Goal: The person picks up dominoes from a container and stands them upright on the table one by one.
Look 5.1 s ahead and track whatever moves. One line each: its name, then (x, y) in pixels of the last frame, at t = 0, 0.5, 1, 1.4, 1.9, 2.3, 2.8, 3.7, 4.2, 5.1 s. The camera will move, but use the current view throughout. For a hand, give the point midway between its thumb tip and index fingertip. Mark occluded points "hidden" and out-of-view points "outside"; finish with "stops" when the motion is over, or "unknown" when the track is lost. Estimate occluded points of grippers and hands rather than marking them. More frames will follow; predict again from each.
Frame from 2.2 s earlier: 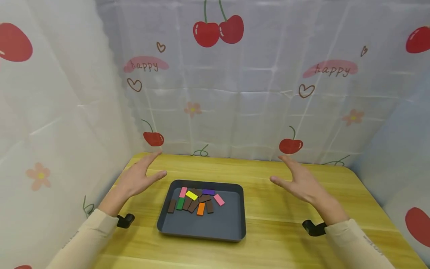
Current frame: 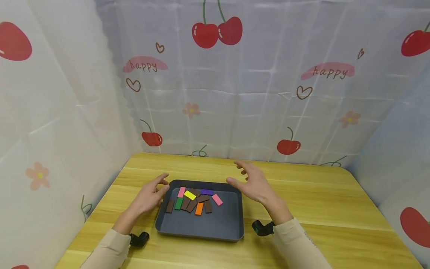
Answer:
pink domino: (217, 200) (217, 200) (217, 200) (217, 200) (217, 200) (217, 200) (217, 202) (217, 197) (216, 195) (232, 180)
right hand: (231, 171) (222, 174) (218, 180) (215, 184) (213, 189) (213, 192) (214, 197) (216, 200) (217, 197) (233, 181)

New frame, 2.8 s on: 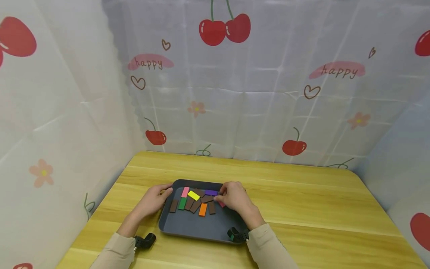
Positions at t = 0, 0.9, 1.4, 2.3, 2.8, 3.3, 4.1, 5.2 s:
pink domino: (222, 203) (221, 197) (221, 195) (237, 180) (255, 180) (266, 189) (269, 196) (270, 196)
right hand: (219, 197) (220, 200) (221, 197) (238, 181) (255, 181) (266, 189) (269, 196) (268, 195)

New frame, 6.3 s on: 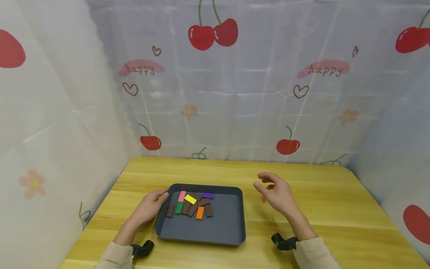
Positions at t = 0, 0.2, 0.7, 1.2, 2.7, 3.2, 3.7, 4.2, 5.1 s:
right hand: (257, 180) (253, 179) (238, 176) (225, 175) (210, 192) (211, 197) stops

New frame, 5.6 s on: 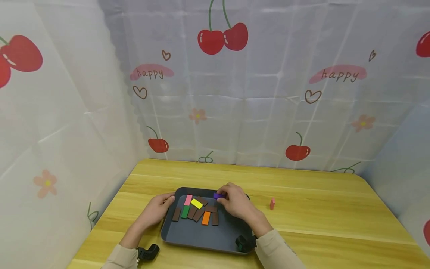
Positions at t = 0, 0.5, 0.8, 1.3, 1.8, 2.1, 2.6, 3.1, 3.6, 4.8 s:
purple domino: (218, 196) (223, 192) (229, 189) (250, 191) (266, 188) (275, 190) (281, 196) (280, 202) stops
right hand: (219, 198) (224, 195) (230, 191) (250, 194) (266, 191) (275, 192) (281, 197) (280, 203) (280, 204) (280, 193)

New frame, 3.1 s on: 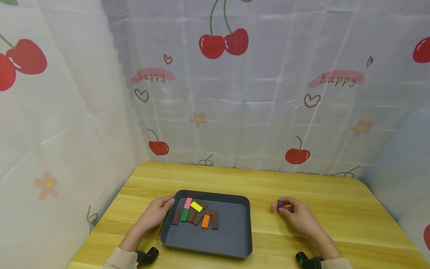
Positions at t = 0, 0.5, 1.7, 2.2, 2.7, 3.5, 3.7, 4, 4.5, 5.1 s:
right hand: (280, 206) (280, 207) (280, 196) (267, 192) (248, 190) (223, 192) (219, 197) (214, 201) (213, 208) (214, 210)

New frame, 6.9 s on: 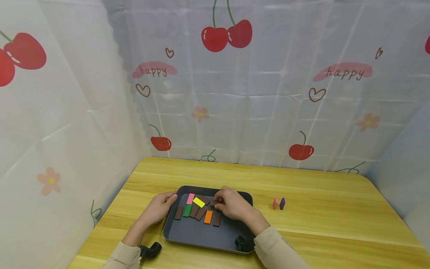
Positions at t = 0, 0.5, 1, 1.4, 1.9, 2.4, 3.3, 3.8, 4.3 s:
brown domino: (215, 203) (218, 198) (225, 193) (237, 192) (247, 195) (263, 194) (289, 197) (289, 202) (289, 203)
right hand: (216, 204) (219, 199) (225, 197) (237, 197) (248, 200) (263, 198) (291, 196) (291, 202) (291, 203)

